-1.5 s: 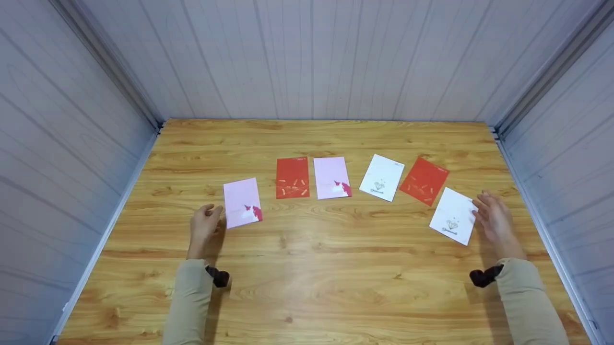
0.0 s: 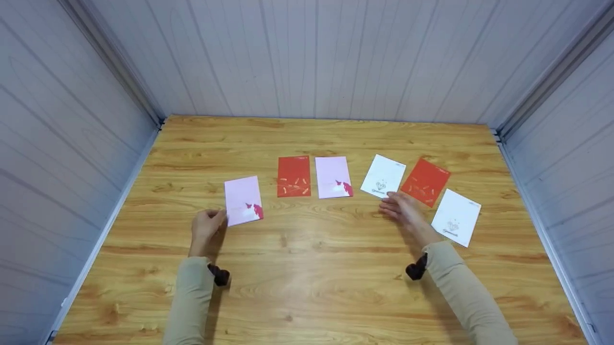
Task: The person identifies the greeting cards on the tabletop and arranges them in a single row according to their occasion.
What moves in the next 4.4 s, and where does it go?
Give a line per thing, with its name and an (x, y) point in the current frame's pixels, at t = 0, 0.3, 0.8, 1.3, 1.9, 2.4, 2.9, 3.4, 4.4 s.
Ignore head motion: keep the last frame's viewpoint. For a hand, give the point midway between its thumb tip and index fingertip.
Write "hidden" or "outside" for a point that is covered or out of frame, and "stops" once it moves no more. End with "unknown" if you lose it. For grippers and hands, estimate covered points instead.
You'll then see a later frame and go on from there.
pink unicorn greeting card: (244, 200) (244, 200) (244, 200) (244, 200) (244, 200) (244, 200) (244, 200) (244, 199) (257, 206)
left hand: (220, 211) (221, 212) (221, 212) (222, 212) (223, 213) (225, 212) (225, 213) (230, 213) (238, 216)
right hand: (385, 193) (363, 195) (337, 200) (310, 204) (291, 204) (278, 205) (267, 207) (263, 209) (262, 219)

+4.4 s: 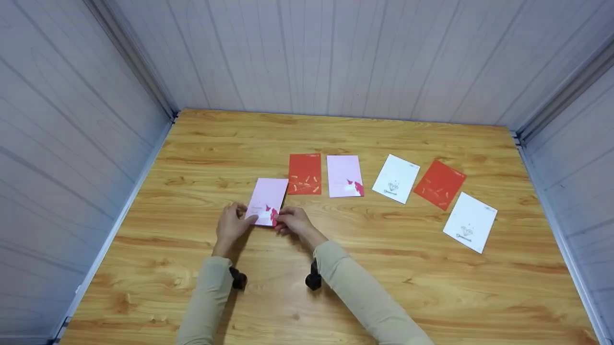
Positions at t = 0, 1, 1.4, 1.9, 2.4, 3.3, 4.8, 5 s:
pink unicorn greeting card: (267, 202) (275, 214) (275, 221) (268, 226) (257, 224) (252, 223) stops
left hand: (248, 211) (256, 210) (255, 218) (249, 223) (239, 221) (235, 218) (238, 213) (243, 211)
right hand: (272, 216) (290, 218) (289, 224) (284, 229) (272, 227) (268, 223) (281, 221) (288, 222)

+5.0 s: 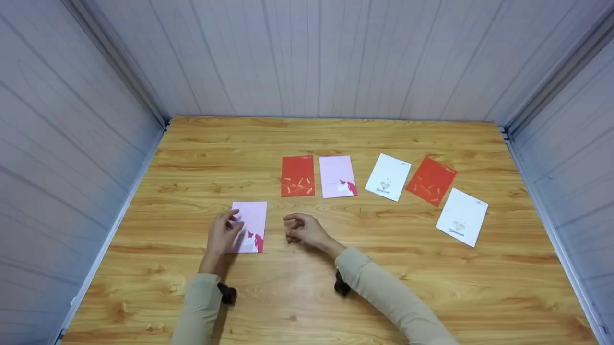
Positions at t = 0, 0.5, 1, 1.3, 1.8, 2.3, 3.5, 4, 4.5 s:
left hand: (237, 215) (254, 213) (266, 212) (274, 210) (290, 209) (304, 202) (322, 191) stops
right hand: (282, 224) (298, 222) (308, 218) (317, 211) (331, 204) (348, 195) (354, 186) stops

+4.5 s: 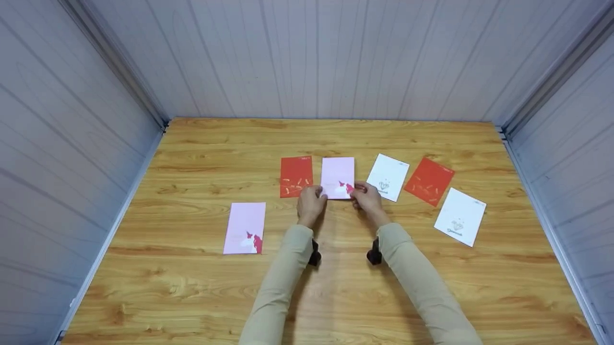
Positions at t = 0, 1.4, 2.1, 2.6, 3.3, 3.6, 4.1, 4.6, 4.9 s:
pink unicorn greeting card: (338, 178) (332, 190) (324, 198) (309, 208) (291, 223) (286, 227) stops
left hand: (321, 190) (314, 186) (305, 192) (291, 202) (272, 216) (268, 222) stops
right hand: (348, 186) (346, 200) (340, 202) (326, 209) (307, 222) (301, 226) (297, 226) stops

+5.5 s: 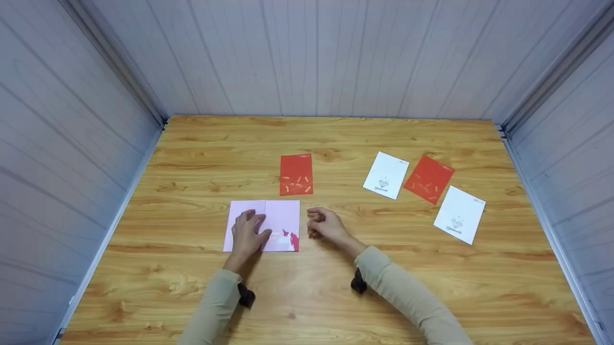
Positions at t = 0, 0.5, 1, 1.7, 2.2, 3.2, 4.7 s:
left hand: (265, 222) (263, 212) (283, 205) (306, 203) (324, 199) (348, 188) (367, 184)
right hand: (305, 216) (337, 203) (365, 198) (382, 198) (393, 195) (399, 190) (397, 188)

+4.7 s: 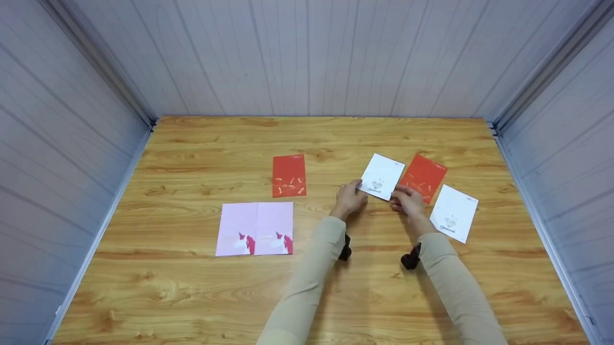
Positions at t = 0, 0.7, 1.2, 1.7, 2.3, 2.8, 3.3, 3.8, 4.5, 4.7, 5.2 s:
white diamond greeting card: (381, 176) (379, 177) (376, 181) (370, 188) (365, 192) (362, 193) (352, 199) (343, 209) (336, 221) (333, 223) (329, 225)
left hand: (360, 185) (358, 187) (357, 187) (351, 187) (346, 186) (340, 189) (330, 195) (321, 203) (313, 216) (313, 219) (310, 222)
right hand: (390, 188) (390, 185) (390, 187) (382, 191) (380, 194) (379, 190) (370, 195) (361, 204) (352, 215) (349, 217) (343, 219)

